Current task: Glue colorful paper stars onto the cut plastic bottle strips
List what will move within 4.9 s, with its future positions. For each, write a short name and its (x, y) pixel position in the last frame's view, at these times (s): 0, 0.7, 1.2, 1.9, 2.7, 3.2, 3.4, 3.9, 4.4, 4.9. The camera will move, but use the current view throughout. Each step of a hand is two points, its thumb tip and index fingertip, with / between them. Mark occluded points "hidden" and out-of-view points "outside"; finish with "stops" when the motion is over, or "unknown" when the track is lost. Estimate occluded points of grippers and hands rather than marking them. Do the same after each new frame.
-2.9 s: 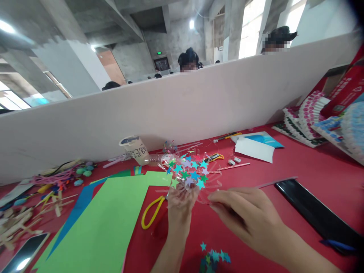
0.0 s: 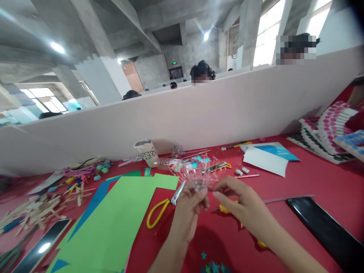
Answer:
cut clear plastic bottle with paper stars: (196, 173) (204, 174) (197, 174) (197, 175) (194, 181) (200, 180) (200, 180) (194, 177) (197, 179) (199, 178)
left hand: (206, 189)/(206, 191) (210, 192)/(208, 184) (204, 191)/(200, 184) (200, 190)/(193, 183) (187, 200)/(185, 193) unknown
right hand: (217, 192)/(217, 196) (217, 189)/(215, 194) (238, 195)/(228, 188) (232, 192)/(224, 187) (222, 202)/(222, 209) (226, 198)/(230, 207) (226, 200)/(229, 206) (246, 199)/(242, 198) (236, 199)/(226, 190) (239, 201)/(228, 201)

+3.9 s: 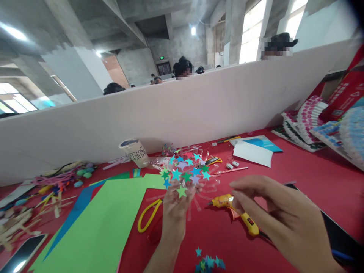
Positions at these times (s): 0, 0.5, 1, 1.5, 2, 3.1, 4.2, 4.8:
left hand: (190, 192)/(185, 187) (190, 197)/(183, 190) (191, 196)/(185, 188) (186, 197)/(181, 192) (184, 198)/(178, 192) (191, 190)/(186, 184) (189, 197)/(183, 188) (195, 190)/(192, 183)
right hand: (238, 194)/(234, 194) (228, 195)/(217, 187) (231, 197)/(220, 199) (231, 199)/(223, 193) (225, 201)/(221, 197) (226, 203)/(214, 193) (228, 204)/(219, 194) (232, 204)/(221, 197)

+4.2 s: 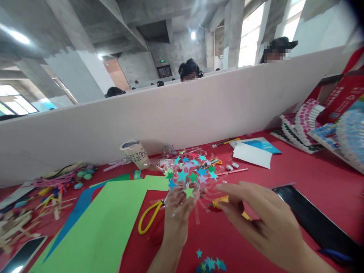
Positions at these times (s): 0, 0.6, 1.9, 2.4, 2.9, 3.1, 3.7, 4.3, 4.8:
left hand: (190, 197)/(184, 189) (196, 190)/(192, 183) (192, 192)/(188, 188) (194, 196)/(188, 189) (192, 189)/(190, 187) (194, 189)/(189, 185) (201, 189)/(196, 187) (198, 192)/(193, 187) (195, 196)/(183, 188)
right hand: (228, 202)/(219, 193) (232, 202)/(221, 195) (232, 206)/(220, 210) (228, 203)/(223, 199) (237, 199)/(235, 198) (233, 200)/(225, 198) (231, 200)/(220, 190) (221, 212)/(209, 213) (233, 205)/(223, 200)

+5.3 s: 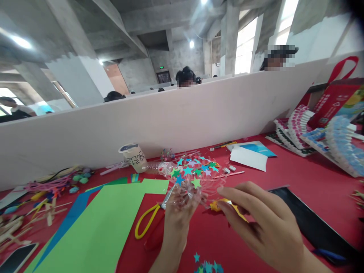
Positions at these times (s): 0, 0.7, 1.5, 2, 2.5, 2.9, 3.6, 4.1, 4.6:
left hand: (199, 193)/(194, 190) (200, 194)/(193, 191) (199, 191)/(196, 189) (202, 194)/(191, 189) (198, 194)/(193, 192) (198, 195)/(191, 190) (197, 194)/(185, 190) (188, 197)/(177, 190) (190, 199)/(181, 187)
right hand: (225, 203)/(218, 192) (222, 206)/(213, 193) (223, 205)/(213, 198) (229, 205)/(216, 203) (229, 203)/(219, 194) (227, 204)/(215, 195) (230, 204)/(222, 196) (217, 208)/(215, 202) (226, 211)/(222, 209)

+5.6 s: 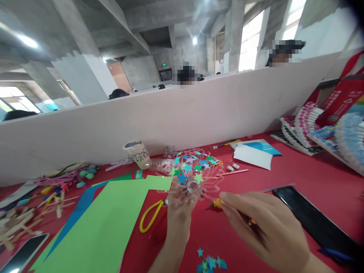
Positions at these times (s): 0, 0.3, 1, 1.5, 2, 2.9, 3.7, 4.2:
left hand: (196, 189)/(183, 178) (198, 192)/(183, 177) (197, 192)/(185, 178) (199, 191)/(190, 188) (200, 192)/(192, 187) unknown
right hand: (230, 211)/(220, 200) (225, 210)/(215, 197) (219, 209)/(208, 195) (227, 212)/(214, 202) (231, 215)/(217, 204) (226, 206)/(218, 203) (223, 207)/(215, 207) (236, 194)/(232, 197)

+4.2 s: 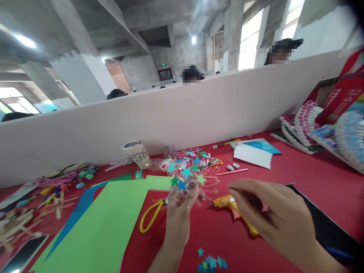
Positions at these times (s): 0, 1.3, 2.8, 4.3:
cut clear plastic bottle with paper stars: (188, 175) (187, 177) (195, 171) (196, 172)
left hand: (198, 190)/(200, 194) (188, 189)/(177, 182) (203, 192)/(199, 190) (205, 191)/(202, 190)
right hand: (236, 194)/(232, 197) (238, 187)/(230, 184) (226, 200)/(217, 190) (238, 193)/(227, 181)

